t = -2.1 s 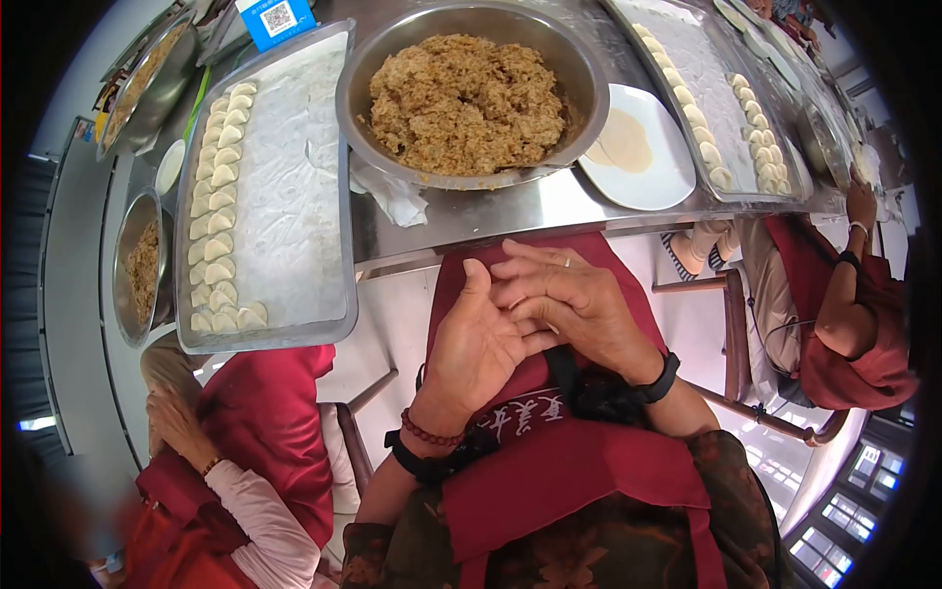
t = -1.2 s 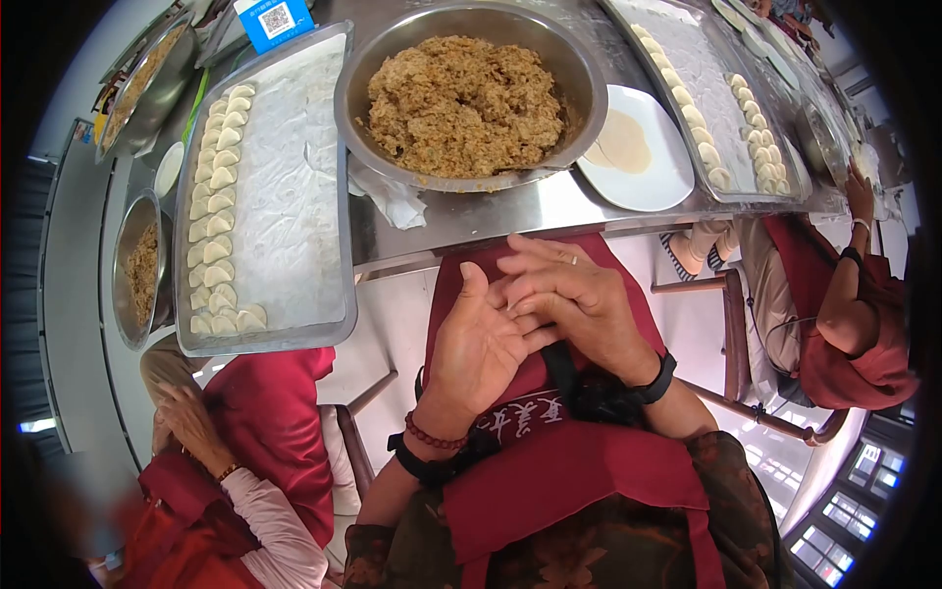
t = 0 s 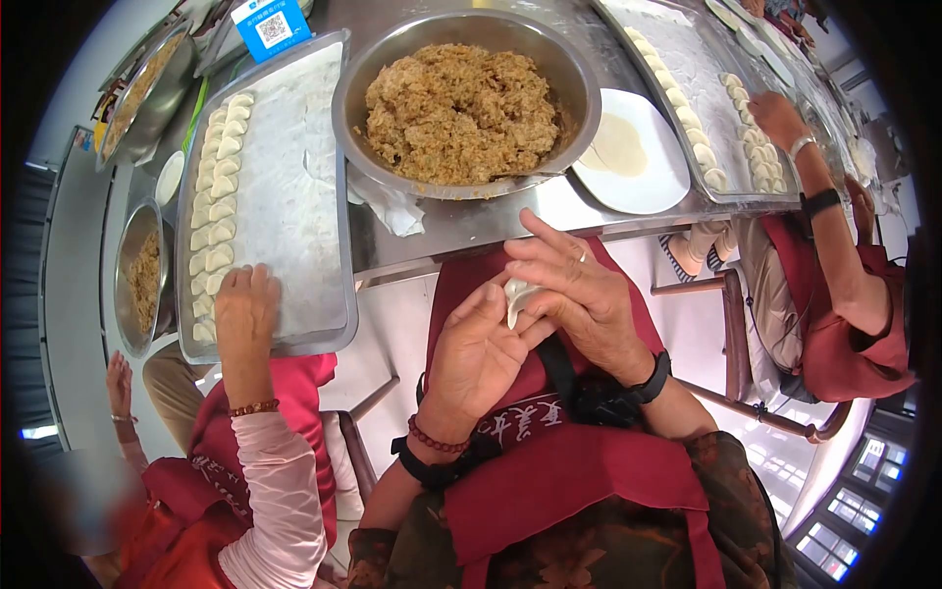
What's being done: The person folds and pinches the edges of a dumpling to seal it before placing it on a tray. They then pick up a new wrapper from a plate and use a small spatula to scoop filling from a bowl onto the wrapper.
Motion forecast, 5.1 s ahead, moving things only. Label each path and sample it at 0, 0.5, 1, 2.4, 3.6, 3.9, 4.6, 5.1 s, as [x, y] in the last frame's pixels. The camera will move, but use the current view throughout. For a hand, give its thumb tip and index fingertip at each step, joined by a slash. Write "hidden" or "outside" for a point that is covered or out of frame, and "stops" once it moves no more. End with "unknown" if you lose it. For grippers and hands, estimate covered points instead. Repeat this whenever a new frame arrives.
white folded dumpling: [518, 299] [515, 297] [517, 297] hidden [558, 292] [555, 287] [573, 289] [710, 114]
left hand: [489, 284]/[527, 261] [476, 279]/[519, 252] [480, 279]/[526, 256] [463, 271]/[537, 280] [474, 258]/[547, 250] [476, 255]/[550, 246] [508, 254]/[569, 261] [503, 239]/[554, 257]
right hand: [526, 304]/[513, 277] [524, 313]/[513, 258] [527, 303]/[522, 293] [524, 329]/[518, 324] [561, 308]/[553, 244] [563, 304]/[559, 242] [583, 297]/[572, 294] [713, 117]/[703, 111]

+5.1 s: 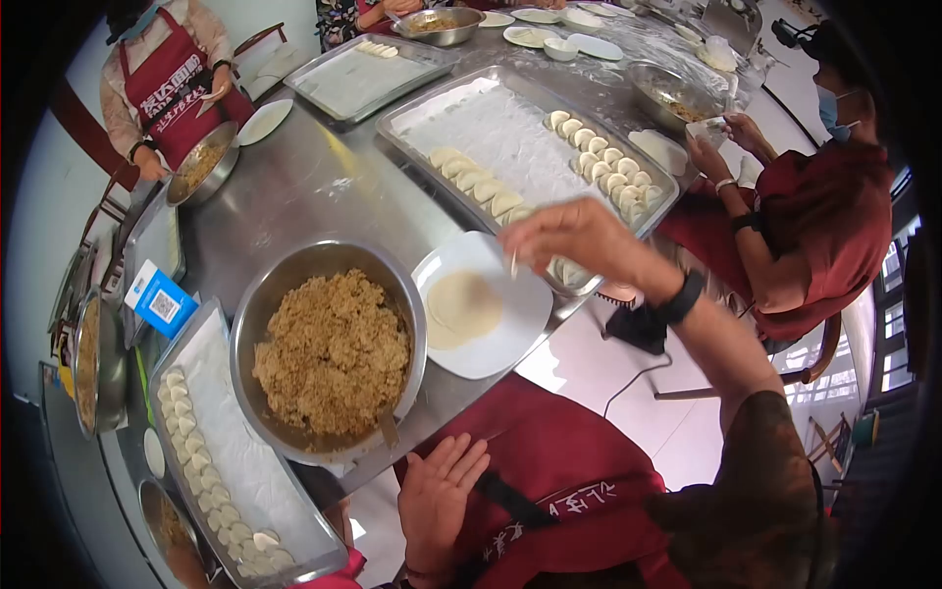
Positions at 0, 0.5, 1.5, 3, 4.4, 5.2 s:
white folded dumpling: [514, 253] [477, 97] [425, 143] [426, 152] stops
round dumpling wrapper: [462, 305] [462, 305] [462, 305] [462, 305] [458, 301] [485, 342]
left hand: [406, 455]/[455, 442] [415, 457]/[448, 445] [418, 465]/[454, 455] [421, 468]/[450, 457] [430, 459]/[456, 449] [455, 399]/[493, 388]
right hand: [520, 249]/[509, 248] [470, 94]/[466, 96] [433, 142]/[422, 140] [493, 290]/[496, 281] [464, 275]/[471, 267] [476, 332]/[470, 313]

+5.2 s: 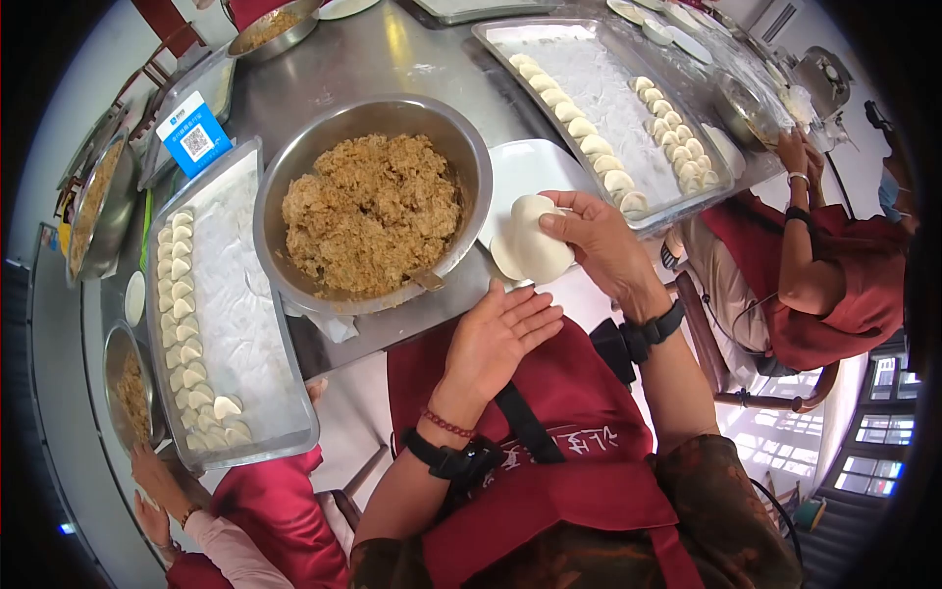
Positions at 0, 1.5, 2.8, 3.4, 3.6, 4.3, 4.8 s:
round dumpling wrapper: [540, 236] [537, 273] [524, 291] [512, 306] [468, 331] [409, 376] [404, 371]
left hand: [495, 283]/[532, 288] [532, 269]/[537, 254] [501, 313]/[509, 302] [454, 324]/[490, 316] [417, 334]/[478, 326] [392, 361]/[404, 345] [381, 358]/[395, 341]
right hand: [544, 215]/[536, 201] [569, 258]/[562, 253] [563, 262]/[544, 263] [539, 283]/[523, 282] [491, 348]/[482, 334] [467, 295]/[464, 255] [426, 281]/[430, 267]

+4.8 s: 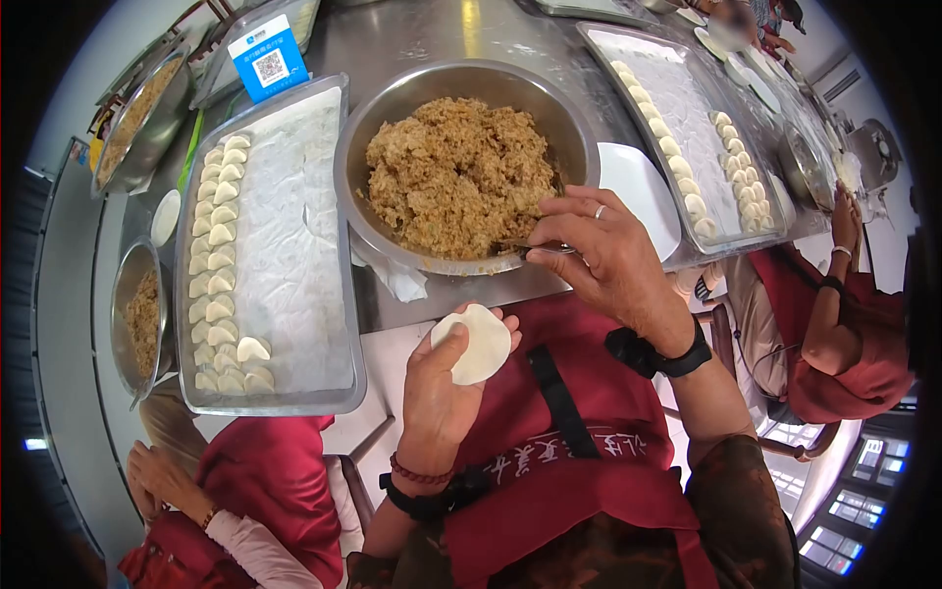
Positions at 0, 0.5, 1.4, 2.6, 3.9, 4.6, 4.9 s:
round dumpling wrapper: [473, 343] [463, 333] [458, 325] [472, 318] [482, 331] [467, 332] [462, 334]
small metal spatula: [533, 246] [515, 164] [523, 148] [552, 108] [568, 220] [572, 236] [551, 296]
left hand: [460, 325]/[475, 310] [440, 314]/[462, 299] [419, 303]/[451, 288] [431, 294]/[462, 279] [440, 304]/[479, 289] [406, 302]/[464, 285] [392, 305]/[453, 272]
right hand: [538, 254]/[546, 241] [540, 171]/[527, 159] [576, 153]/[562, 138] [566, 97]/[549, 106] [587, 213]/[568, 218] [619, 224]/[585, 222] [607, 286]/[570, 275]

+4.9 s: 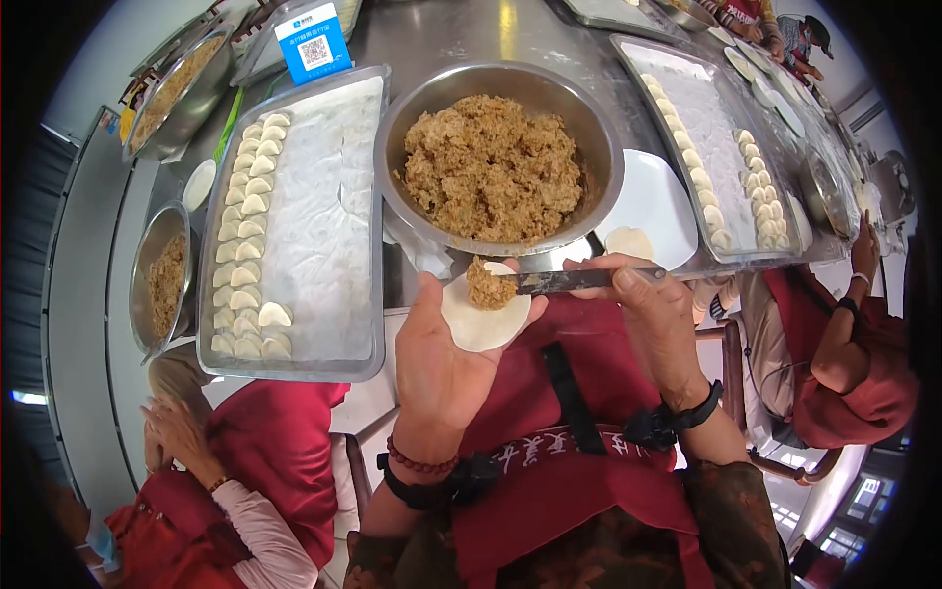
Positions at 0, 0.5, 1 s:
round dumpling wrapper: [484, 309] [477, 309] [464, 314]
small metal spatula: [571, 280] [523, 330] [546, 320]
left hand: [421, 275]/[481, 250] [414, 282]/[477, 270] [402, 290]/[466, 277]
right hand: [624, 272]/[590, 261] [563, 373]/[554, 361] [615, 346]/[598, 326]

